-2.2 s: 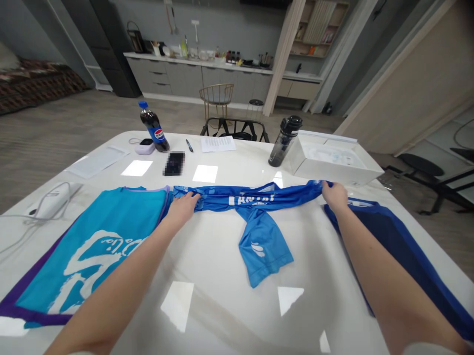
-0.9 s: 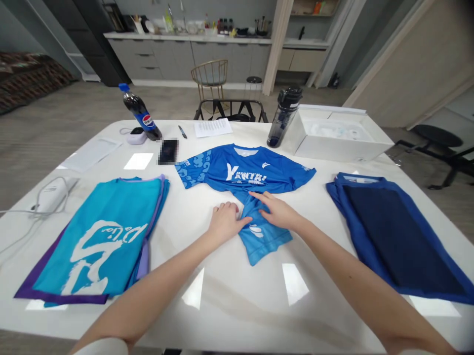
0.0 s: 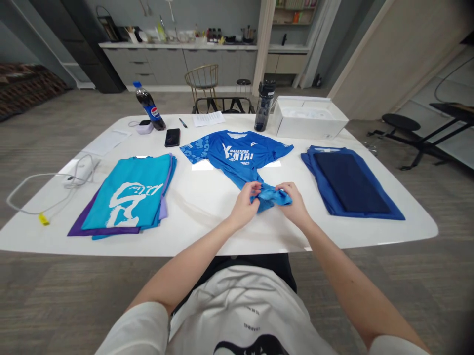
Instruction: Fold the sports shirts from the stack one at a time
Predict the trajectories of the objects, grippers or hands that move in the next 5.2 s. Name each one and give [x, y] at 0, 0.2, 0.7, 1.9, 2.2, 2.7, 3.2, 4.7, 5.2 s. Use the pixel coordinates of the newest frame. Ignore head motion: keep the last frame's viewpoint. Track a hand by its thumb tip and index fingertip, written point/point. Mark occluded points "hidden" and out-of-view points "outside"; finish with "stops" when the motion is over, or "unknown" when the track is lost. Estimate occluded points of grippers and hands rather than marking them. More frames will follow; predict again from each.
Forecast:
blue Yantai marathon T-shirt: [241, 166] [242, 167] [242, 185] [243, 191] [244, 193] [243, 198] [245, 197] [243, 192] [240, 189]
left hand: [260, 200]/[263, 186] [257, 212]/[261, 208] [224, 233]/[223, 234] [220, 228]/[216, 207] [224, 162]/[221, 152] [215, 156]/[208, 150] [204, 147]/[199, 143] [229, 167]/[227, 158] [227, 241]/[237, 233]
right hand: [272, 199]/[272, 193] [285, 197]/[286, 196] [287, 221]/[288, 217] [284, 230]/[289, 214] [265, 159]/[264, 154] [275, 157]/[279, 153] [278, 146]/[280, 145] [251, 165]/[254, 156] [265, 239]/[253, 233]

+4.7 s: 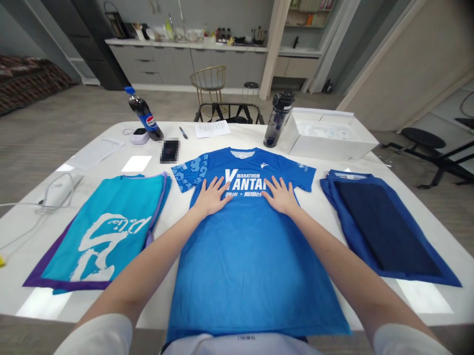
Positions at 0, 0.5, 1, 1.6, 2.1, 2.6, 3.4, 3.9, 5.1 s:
blue Yantai marathon T-shirt: [247, 221] [245, 222] [247, 221] [247, 216] [252, 216] [249, 207] [233, 216] [228, 219] [232, 241]
left hand: [233, 195]/[232, 182] [227, 313]/[240, 298] [237, 179]/[235, 168] [253, 154]/[252, 150] [265, 151]/[264, 152] unknown
right hand: [260, 192]/[263, 180] [278, 313]/[262, 301] [253, 180]/[251, 173] [296, 163]/[298, 163] [311, 169]/[313, 172] [241, 138]/[244, 144] [246, 152]/[247, 152] [252, 155]/[253, 151] [303, 317]/[317, 332]

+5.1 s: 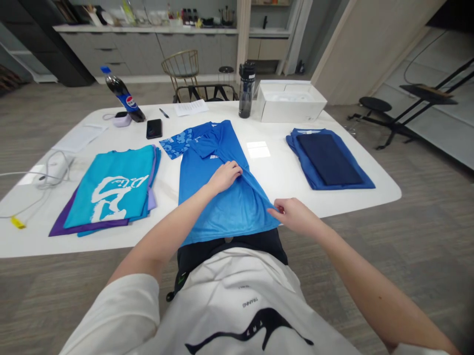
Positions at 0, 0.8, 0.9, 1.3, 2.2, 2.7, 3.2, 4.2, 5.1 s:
blue Yantai marathon T-shirt: [218, 182] [213, 181] [214, 180] [216, 178] [214, 175] [217, 175] [213, 170] [225, 173] [222, 176]
left hand: [238, 173]/[241, 174] [233, 222]/[237, 225] [231, 228]/[232, 231] [216, 174]/[219, 171] [199, 127]/[198, 129] [175, 136]/[172, 136] [185, 123]/[180, 122] [206, 124]/[206, 125] [209, 193]/[202, 195]
right hand: [269, 210]/[278, 216] [258, 225]/[260, 225] [257, 229]/[262, 231] [242, 185]/[248, 190] [230, 119]/[231, 121] [199, 124]/[196, 122] [196, 123]/[195, 123] [234, 127]/[236, 130] [218, 180]/[214, 179]

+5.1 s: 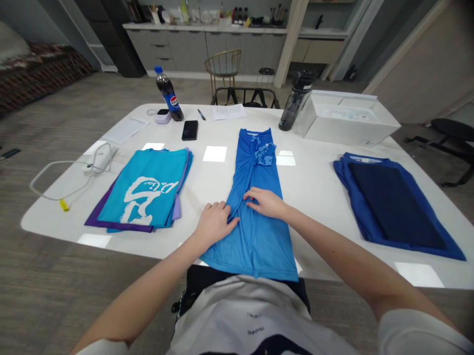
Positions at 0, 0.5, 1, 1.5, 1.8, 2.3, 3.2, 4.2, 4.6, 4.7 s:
blue Yantai marathon T-shirt: [253, 199] [255, 210] [260, 207] [261, 204] [259, 204] [259, 203] [259, 198] [267, 184] [258, 169] [258, 168]
left hand: [237, 217]/[229, 217] [221, 254]/[227, 249] [260, 283]/[268, 272] [253, 201]/[258, 198] [261, 164]/[264, 158] [252, 141]/[252, 136] [247, 165]/[252, 166] [249, 203]/[251, 205] unknown
right hand: [248, 203]/[243, 200] [236, 227]/[234, 224] [263, 232]/[259, 232] [271, 174]/[271, 172] [269, 150]/[274, 147] [277, 148]/[277, 149] [268, 168]/[265, 165] [296, 204]/[293, 206] [271, 153]/[273, 160] [271, 154]/[273, 159]

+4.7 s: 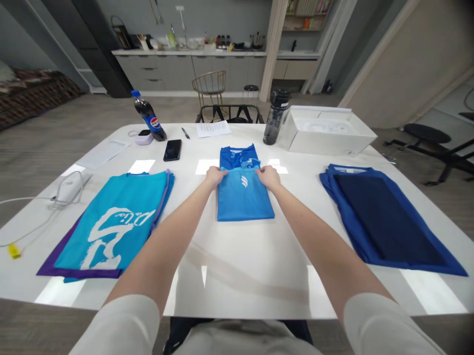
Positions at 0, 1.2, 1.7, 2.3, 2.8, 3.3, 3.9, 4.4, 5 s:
blue Yantai marathon T-shirt: [244, 186] [242, 175] [241, 174] [242, 178] [244, 241] [245, 239] [309, 278] outside [378, 208]
right hand: [256, 171]/[259, 176] [247, 163]/[248, 158] [248, 185]/[249, 175] [267, 204]/[264, 203] [279, 283]/[283, 290] [258, 198]/[264, 197] [356, 258]/[351, 253] outside [287, 203]/[282, 200]

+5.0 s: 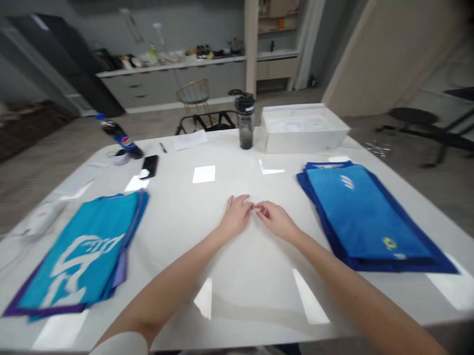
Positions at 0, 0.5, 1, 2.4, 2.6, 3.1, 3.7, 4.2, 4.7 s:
turquoise T-shirt with white print: [85, 247] [74, 254] outside [217, 245] [214, 232] [209, 236] [183, 225] [193, 225] [211, 216]
left hand: [246, 209]/[253, 205] [80, 228]/[79, 223] [84, 205]/[91, 203] [236, 173]/[237, 176] [189, 170]/[197, 172] [205, 194]/[209, 190] [123, 199]/[111, 194] [172, 191]/[178, 185] [186, 181]/[184, 174]
right hand: [258, 210]/[255, 207] [179, 215]/[180, 214] [182, 216]/[186, 212] [241, 228]/[247, 230] [244, 231]/[249, 233] [217, 202]/[221, 197] [244, 201]/[248, 205] [197, 196]/[200, 194] [285, 161]/[287, 160]

